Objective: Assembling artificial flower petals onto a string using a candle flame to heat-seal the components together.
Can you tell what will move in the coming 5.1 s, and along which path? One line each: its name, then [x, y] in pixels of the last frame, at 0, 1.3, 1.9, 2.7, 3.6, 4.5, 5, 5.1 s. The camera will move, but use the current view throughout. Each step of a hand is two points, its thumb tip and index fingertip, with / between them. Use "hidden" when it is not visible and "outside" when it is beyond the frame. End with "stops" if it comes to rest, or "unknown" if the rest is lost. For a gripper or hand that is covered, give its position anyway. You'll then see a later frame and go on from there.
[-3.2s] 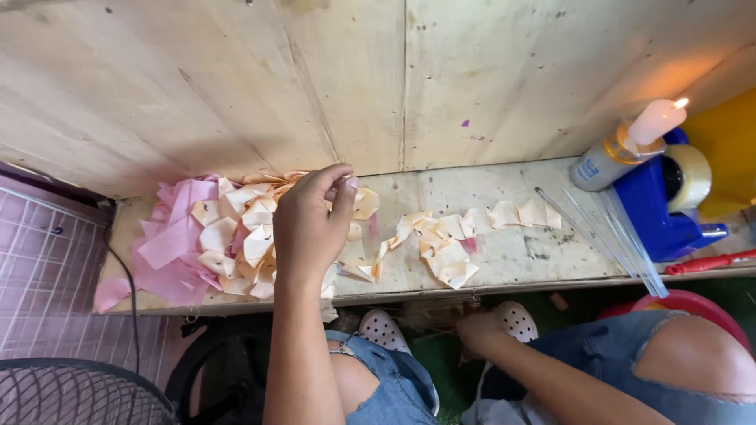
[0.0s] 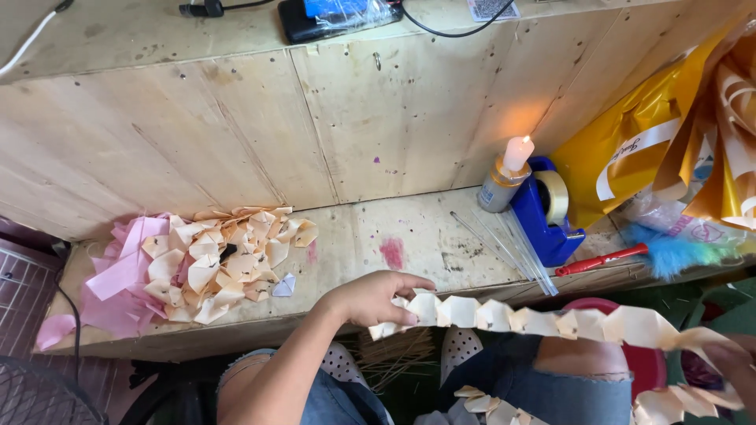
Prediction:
string of cream ribbon petals: [591, 323] [431, 275] [428, 280] [453, 287] [366, 271] [392, 237] [399, 242] [399, 245]
left hand: [414, 323]/[435, 288] [407, 260]/[418, 247] [396, 248]/[404, 231] [365, 241]/[369, 233] [160, 216]/[142, 208] [428, 250]/[423, 229] [465, 287]/[434, 230] [466, 289]/[432, 227]
right hand: [702, 343]/[703, 344] [435, 288]/[432, 260] [443, 320]/[427, 296] [517, 420]/[515, 402] [627, 147]/[655, 114] [437, 219]/[437, 205] [455, 214]/[451, 215] [447, 214]/[446, 212]

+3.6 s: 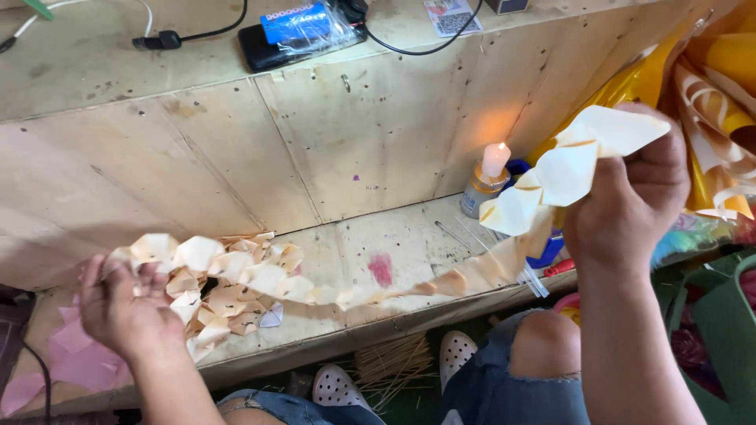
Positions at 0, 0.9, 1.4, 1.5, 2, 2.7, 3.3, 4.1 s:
string of cream ribbon petals: [348, 297] [372, 253] [380, 258] [380, 260] [406, 267] [420, 270] [429, 270] [366, 262]
left hand: [124, 259]/[103, 253] [411, 266]/[405, 244] [452, 301]/[416, 244] [453, 303]/[413, 241] [370, 246]/[373, 221] [401, 246]/[398, 213] [401, 298]/[408, 256] [339, 300]/[340, 248]
right hand: [596, 151]/[618, 118] [418, 232]/[416, 218] [436, 226]/[431, 228] [427, 227]/[426, 225] [427, 231]/[427, 226] [430, 226]/[415, 218] [525, 179]/[512, 172] [480, 199]/[488, 174]

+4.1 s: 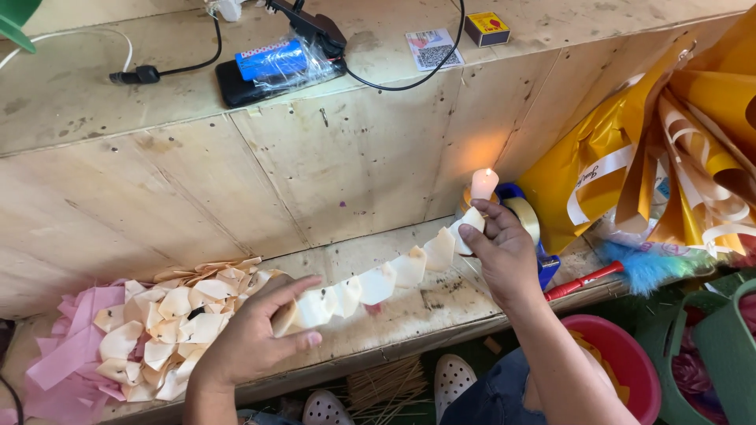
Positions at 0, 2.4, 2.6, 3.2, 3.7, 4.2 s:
string of cream ribbon petals: [348, 295] [152, 239] [211, 334] [241, 315] [260, 309] [260, 306]
right hand: [466, 228]/[474, 203] [312, 330]/[297, 311] [392, 291]/[371, 270] [400, 263]/[390, 241] [413, 258]/[408, 242] [444, 258]/[437, 246]

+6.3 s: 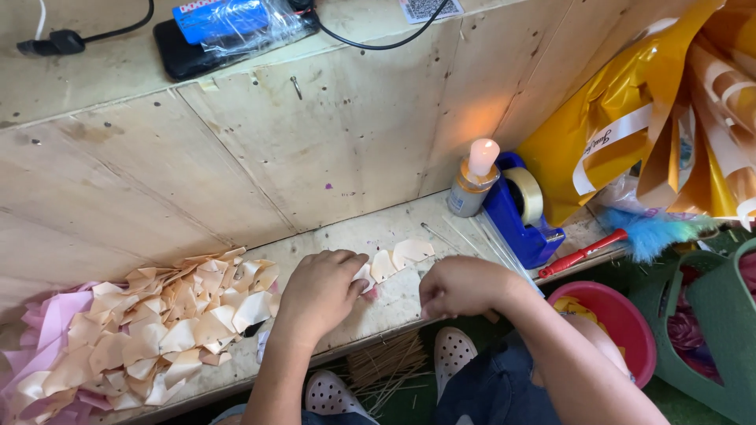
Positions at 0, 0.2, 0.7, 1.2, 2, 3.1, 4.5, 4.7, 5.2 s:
thin wooden skewer: hidden hidden hidden hidden hidden [403, 259] [433, 190] [444, 183] [442, 173]
translucent glue stick with burnt tip: [446, 241] [446, 241] [446, 241] [446, 241] [443, 233] [564, 168] [571, 116] [593, 121] [620, 111]
left hand: [362, 281]/[363, 259] [359, 282]/[363, 264] outside [395, 401]/[394, 395] [426, 405]/[432, 409] [398, 279]/[404, 267] [414, 215]/[418, 200] [427, 210]/[431, 195] [425, 200]/[429, 190]
right hand: [422, 313]/[428, 310] [416, 346]/[419, 342] [432, 266]/[442, 262] [442, 247]/[446, 245] [442, 231]/[447, 236] [514, 174]/[513, 168] [517, 148]/[519, 142] [518, 151]/[521, 146] [516, 149]/[516, 148]

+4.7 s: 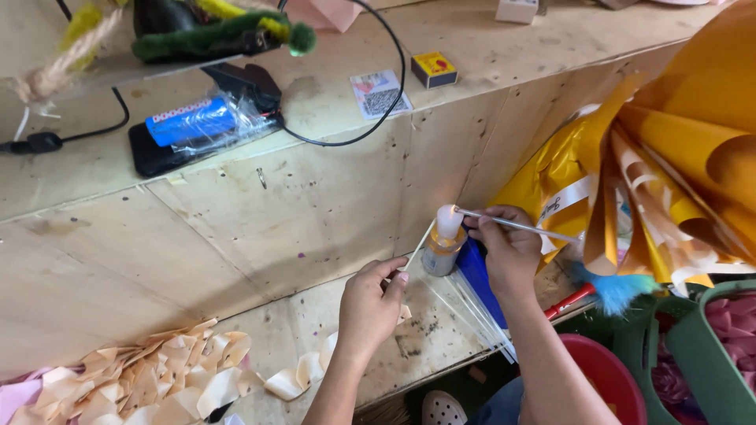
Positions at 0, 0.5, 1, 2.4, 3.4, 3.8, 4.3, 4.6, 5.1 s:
thin wooden skewer: [417, 248] [414, 239] [399, 233] [403, 239] [404, 240] [404, 240] [406, 241] [408, 242] [414, 248]
left hand: [402, 276]/[405, 260] [399, 266]/[403, 255] [381, 262]/[384, 248] [386, 268]/[388, 253] [388, 268]/[391, 254] [388, 269]/[391, 254] [390, 268]/[393, 255] [392, 270]/[394, 255] [391, 269]/[398, 257]

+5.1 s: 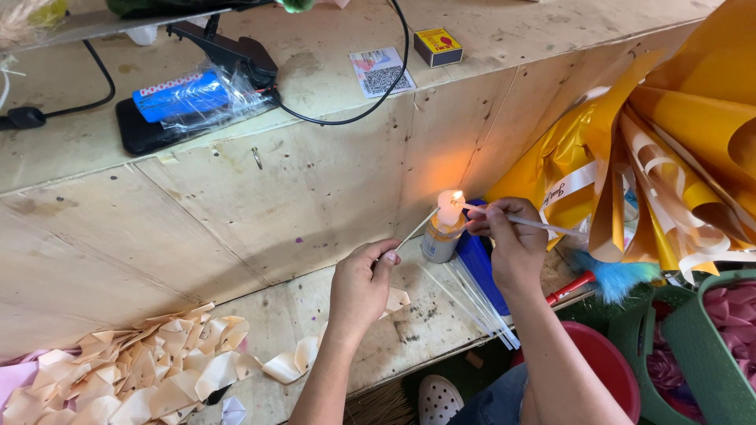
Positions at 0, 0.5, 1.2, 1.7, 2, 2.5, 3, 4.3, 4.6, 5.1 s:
thin wooden skewer: [413, 233] [415, 234] [416, 235] [416, 235] [416, 235] [419, 236] [421, 235] [432, 221] stops
translucent glue stick with burnt tip: [522, 221] [517, 234] stops
left hand: [390, 254]/[397, 242] [394, 254]/[397, 240] [395, 256]/[398, 242] [395, 255]/[399, 241] [394, 254]/[400, 241] [397, 251]/[404, 241] [396, 255]/[408, 246] [417, 243]/[421, 233] stops
right hand: [492, 207]/[490, 205] [471, 219]/[478, 212] [465, 223]/[470, 218] [462, 222]/[467, 216] [463, 222]/[467, 216] [464, 221]/[467, 215] [465, 221]/[469, 215] [477, 205]/[470, 198] [478, 208]/[479, 199] [475, 209]/[479, 205]

